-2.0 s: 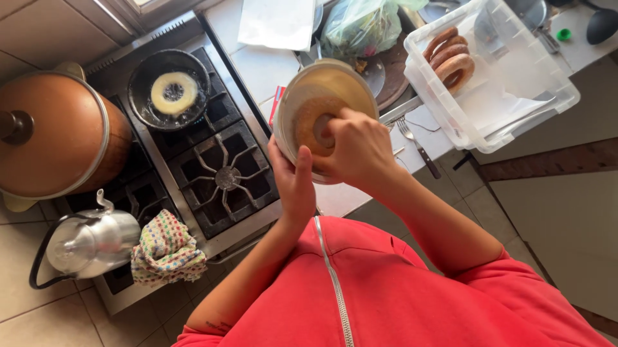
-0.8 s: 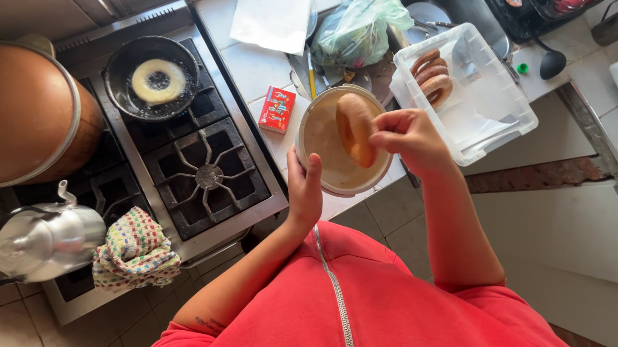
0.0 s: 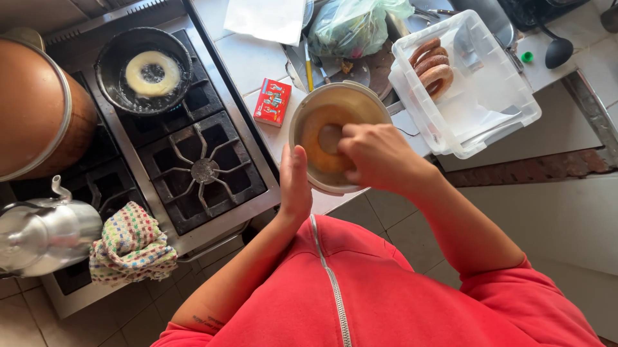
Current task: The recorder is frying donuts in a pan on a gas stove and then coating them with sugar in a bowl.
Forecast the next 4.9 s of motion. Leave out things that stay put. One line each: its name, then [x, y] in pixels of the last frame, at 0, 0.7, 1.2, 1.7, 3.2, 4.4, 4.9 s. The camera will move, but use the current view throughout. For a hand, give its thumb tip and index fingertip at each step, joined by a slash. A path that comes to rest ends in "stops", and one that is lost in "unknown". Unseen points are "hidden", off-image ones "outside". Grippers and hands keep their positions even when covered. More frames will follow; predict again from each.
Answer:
round white plastic bowl: [340, 136] [339, 145] [344, 152] [337, 148] [341, 151] [379, 152] [372, 145]
golden-brown ring donut: [329, 139] [335, 156] [330, 158] [330, 150] [334, 153] [527, 163] [474, 95]
left hand: [298, 150]/[310, 135] [299, 155]/[305, 136] [300, 155]/[311, 142] [285, 154]/[309, 140] [314, 158]/[300, 128] [339, 152]/[342, 132] [333, 149]/[332, 132]
right hand: [345, 173]/[350, 159] [342, 142]/[359, 135] [337, 143]/[352, 136] [422, 119]/[425, 114] [342, 142]/[357, 126] [540, 124]/[598, 101] [487, 88]/[502, 81]

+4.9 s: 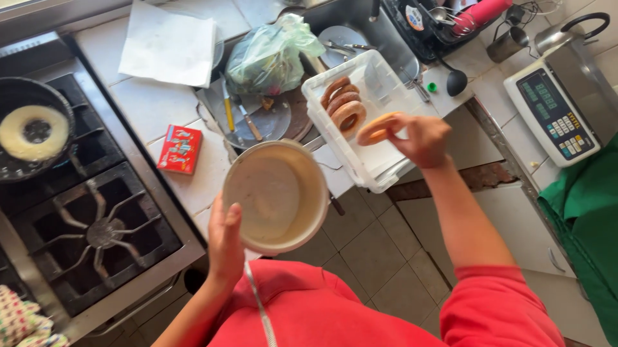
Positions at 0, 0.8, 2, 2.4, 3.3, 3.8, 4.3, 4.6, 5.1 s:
round white plastic bowl: [275, 197] [249, 199] [206, 237] [206, 237] [247, 207] [234, 208] [241, 200] [235, 212] [240, 216]
golden-brown ring donut: [380, 128] [350, 121] stops
left hand: [233, 206]/[238, 183] [206, 212]/[221, 201] [277, 226]/[258, 178] [229, 196]/[228, 176] [126, 232]/[134, 217] [123, 234]/[137, 222] stops
right hand: [388, 124]/[397, 118] [371, 109]/[382, 84] [276, 207]/[250, 187] [247, 212]/[231, 179] [281, 196]/[279, 186] [269, 197]/[267, 188] [269, 199]/[266, 194] [268, 200]/[265, 190] [273, 200]/[273, 188]

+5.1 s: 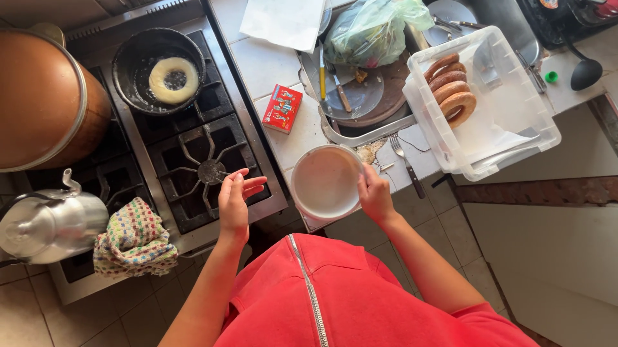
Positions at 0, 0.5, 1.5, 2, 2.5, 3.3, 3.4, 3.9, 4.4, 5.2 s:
round white plastic bowl: [327, 182] [331, 171] [311, 167] stops
metal fork with dark handle: [407, 163] [407, 163] [407, 163] [407, 163] [407, 163] [407, 163] [407, 163] [407, 163] [414, 155] [163, 72]
left hand: [236, 176]/[248, 171] [239, 179]/[253, 175] [137, 224]/[169, 176] [138, 230]/[118, 172] [173, 210]/[186, 207] [173, 203]/[181, 201] [161, 210]/[166, 202] [125, 203]/[136, 188] [123, 213]/[129, 203] [120, 238]/[126, 225]
right hand: [363, 173]/[363, 161] [356, 169]/[365, 163] [177, 234]/[162, 189] [128, 255]/[118, 204] [129, 217]/[133, 222] [127, 215]/[129, 215] [123, 217]/[125, 216] [355, 120]/[356, 134] [409, 159]/[415, 158] [175, 57]/[183, 56]

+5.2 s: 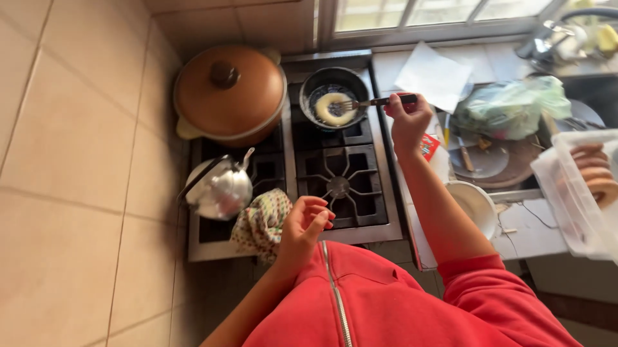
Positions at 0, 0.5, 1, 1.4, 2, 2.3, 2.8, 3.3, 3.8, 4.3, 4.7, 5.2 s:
pale ring donut, browned on one side: [335, 109] [334, 109] [318, 102] [335, 108] [325, 101] [329, 95] [330, 106] [332, 100] [330, 102] [343, 114] stops
metal fork with dark handle: [377, 102] [354, 95] [347, 96] [375, 98] [353, 97] [361, 91] [358, 94] [357, 80] [360, 92] [386, 107] [505, 188] [545, 264]
left hand: [322, 212]/[324, 204] [317, 215]/[317, 207] [313, 211]/[313, 203] [315, 208]/[315, 201] [314, 208]/[314, 201] [314, 208]/[314, 201] [316, 205]/[316, 198] [314, 205]/[315, 198] [312, 204]/[313, 197] [310, 204]/[312, 199] [333, 207]/[336, 204] [439, 243]/[439, 240]
right hand: [392, 94]/[395, 95] [353, 90]/[359, 92] [365, 93]/[360, 94] [388, 89]/[389, 89] [378, 90]/[376, 91] [383, 89]/[379, 90] [371, 85]/[374, 87] [361, 81]/[367, 78] [367, 89]/[372, 87] [411, 114]/[413, 116] [516, 206]/[517, 207] [554, 281]/[552, 287]

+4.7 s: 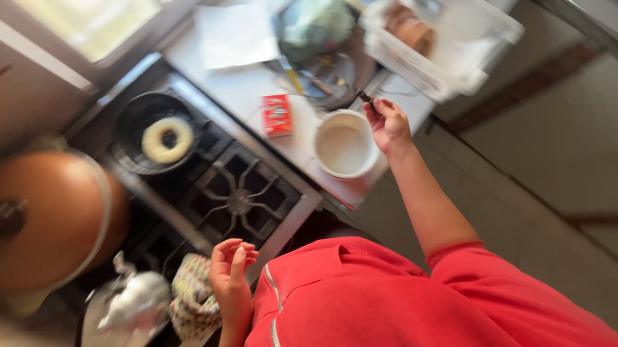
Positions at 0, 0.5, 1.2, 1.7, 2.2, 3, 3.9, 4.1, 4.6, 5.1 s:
metal fork with dark handle: [360, 93] [430, 117] [435, 109] stops
left hand: [240, 247]/[242, 241] [344, 194]/[343, 189] [446, 174]/[442, 161] [395, 224]/[390, 224] [389, 217]/[360, 190] [439, 45]/[416, 42] [438, 37]/[409, 39] [437, 38]/[409, 39] [457, 26]/[422, 39] [491, 82]/[436, 70]
right hand: [377, 101]/[379, 101] [444, 124]/[447, 129] [453, 201]/[432, 158] [400, 262]/[385, 254] [442, 74]/[413, 68] outside/[424, 14] outside/[428, 25] outside/[432, 25] outside [504, 67]/[446, 68]

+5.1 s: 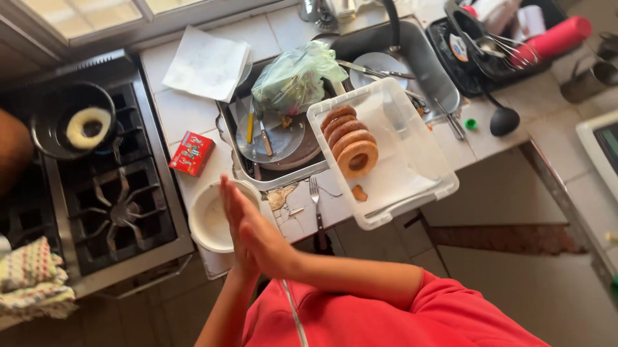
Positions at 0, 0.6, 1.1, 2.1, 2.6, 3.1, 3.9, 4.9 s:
left hand: [245, 229]/[221, 189] outside/[139, 286] outside/[162, 303] [142, 327]/[125, 281] [101, 329]/[89, 326] [44, 328]/[32, 321] outside [26, 284]/[35, 256]
right hand: [246, 222]/[228, 192] [146, 341]/[139, 279] outside outside/[106, 341] outside outside outside/[13, 319] [288, 210]/[319, 200]

